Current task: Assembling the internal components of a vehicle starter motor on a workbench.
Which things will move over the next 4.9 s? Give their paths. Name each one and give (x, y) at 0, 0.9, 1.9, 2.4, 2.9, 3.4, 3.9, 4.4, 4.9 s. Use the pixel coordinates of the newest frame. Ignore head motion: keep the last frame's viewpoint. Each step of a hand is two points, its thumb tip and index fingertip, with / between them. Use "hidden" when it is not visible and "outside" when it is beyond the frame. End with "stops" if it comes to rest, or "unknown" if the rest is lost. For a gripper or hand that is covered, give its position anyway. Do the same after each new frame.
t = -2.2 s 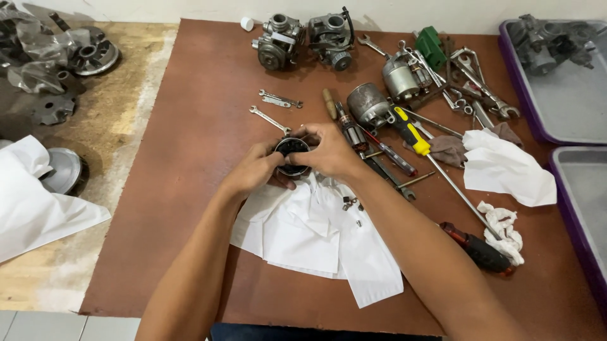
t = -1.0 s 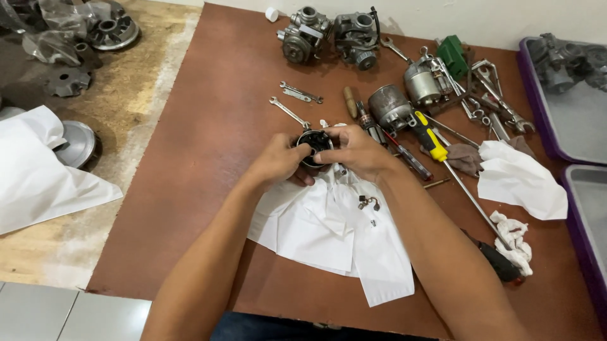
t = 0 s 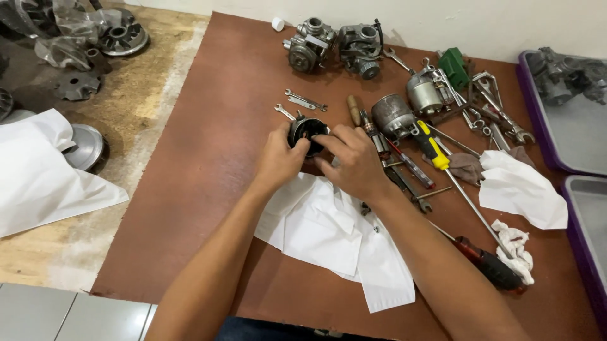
round starter motor end cap with black brush holder: (309, 136) (311, 145) (313, 142) (316, 136) (316, 135) (323, 143) (323, 144) (306, 132) (306, 130)
left hand: (306, 140)/(301, 144) (309, 140)/(309, 150) (317, 138)/(311, 143) (315, 146)/(313, 140) (317, 144)/(314, 136) (325, 156)/(324, 129) (322, 159)/(321, 126) (306, 144)/(304, 126) (304, 141)/(304, 126)
right hand: (316, 156)/(314, 140) (324, 155)/(313, 148) (320, 161)/(321, 141) (318, 155)/(317, 140) (318, 155)/(319, 143) (350, 134)/(342, 121) (346, 142)/(342, 136) (378, 148)/(372, 140) (380, 196)/(370, 189)

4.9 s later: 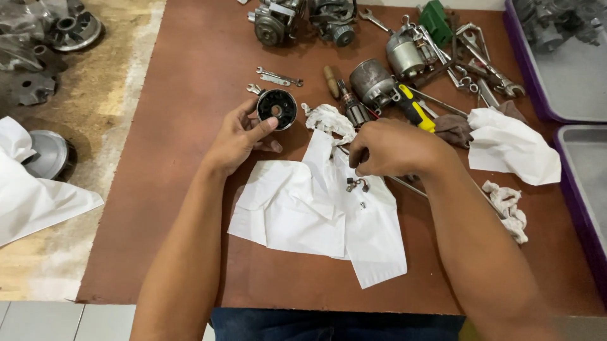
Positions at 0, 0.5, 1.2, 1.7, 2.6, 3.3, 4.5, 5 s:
small carbon brush with wire and terminal: (352, 184) (348, 184) (314, 128) (294, 110) (275, 114) stops
left hand: (276, 121)/(274, 105) (277, 123)/(274, 105) (280, 125)/(278, 105) (282, 128)/(279, 106) (283, 128)/(280, 106) (283, 132)/(281, 108) (285, 136)/(282, 109) (286, 138)/(283, 109)
right hand: (362, 172)/(352, 165) (357, 185)/(346, 172) (323, 137)/(318, 116) (304, 118)/(303, 100) (283, 114)/(277, 107) (282, 113)/(277, 110) (281, 113)/(281, 114) (283, 119)/(284, 115)

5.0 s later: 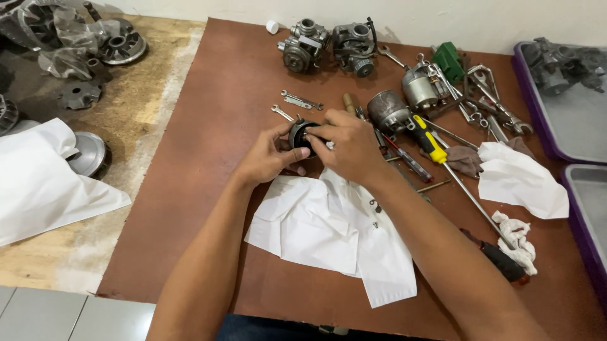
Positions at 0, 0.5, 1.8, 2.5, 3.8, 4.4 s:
left hand: (309, 153)/(308, 128) (310, 157)/(310, 126) (308, 157)/(308, 129) (309, 161)/(310, 135) (309, 161)/(308, 129) (298, 144)/(302, 138)
right hand: (310, 135)/(312, 132) (314, 134)/(312, 117) (320, 125)/(315, 132) (316, 127)/(313, 131) (318, 134)/(313, 132) (312, 117)/(309, 124)

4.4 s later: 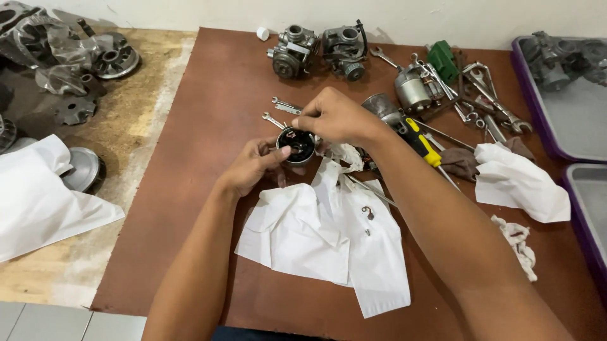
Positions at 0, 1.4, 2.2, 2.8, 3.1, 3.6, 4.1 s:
left hand: (288, 151)/(293, 144) (281, 136)/(284, 153) (281, 138)/(285, 157) (284, 139)/(288, 160) (285, 139)/(285, 160) (291, 158)/(292, 136) (292, 160)/(285, 124)
right hand: (299, 123)/(297, 130) (308, 128)/(292, 128) (299, 165)/(287, 128) (300, 165)/(290, 132) (300, 164)/(291, 136) (308, 162)/(291, 135) (304, 147)/(288, 137)

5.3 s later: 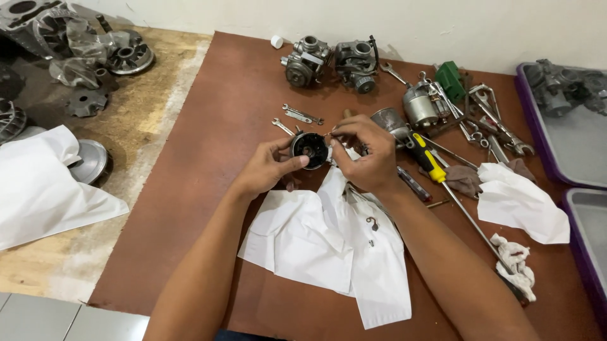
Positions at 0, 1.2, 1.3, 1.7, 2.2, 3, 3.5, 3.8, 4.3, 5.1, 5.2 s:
round starter motor end cap with black brush holder: (309, 151) (308, 150) (309, 150) (309, 154) (308, 155) (313, 164) (311, 167) stops
left hand: (306, 162)/(306, 141) (304, 162)/(307, 138) (303, 163)/(307, 141) (301, 161)/(308, 144) (299, 165)/(305, 147) (302, 175)/(314, 153) (302, 177)/(313, 158) (307, 164)/(313, 166) (309, 154)/(311, 165) stops
right hand: (333, 137)/(334, 135) (301, 167)/(315, 131) (304, 167)/(316, 131) (306, 167)/(316, 134) (306, 170)/(316, 136) (314, 159)/(319, 145) (311, 162)/(318, 151) stops

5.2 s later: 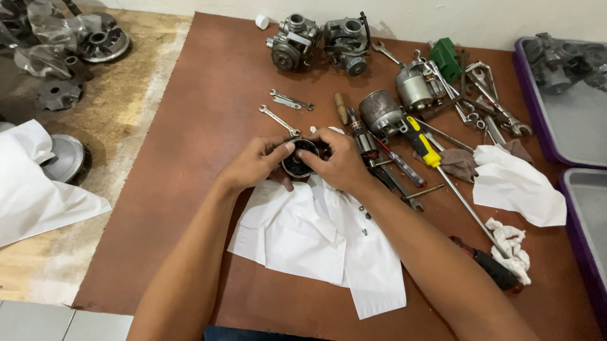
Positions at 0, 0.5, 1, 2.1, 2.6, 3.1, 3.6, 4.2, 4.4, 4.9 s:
left hand: (295, 144)/(297, 157) (290, 139)/(295, 166) (290, 142)/(296, 159) (293, 141)/(300, 152) (286, 135)/(297, 144) (289, 132)/(299, 142) (291, 135)/(300, 144) (288, 136)/(298, 147) (290, 137)/(300, 146) (297, 140)/(303, 156)
right hand: (298, 154)/(305, 143) (301, 152)/(308, 148) (301, 152)/(308, 143) (299, 151)/(308, 142) (315, 146)/(309, 139) (314, 153)/(307, 140) (313, 155)/(307, 141) (311, 157)/(307, 146) (312, 156)/(307, 146) (301, 156)/(307, 151)

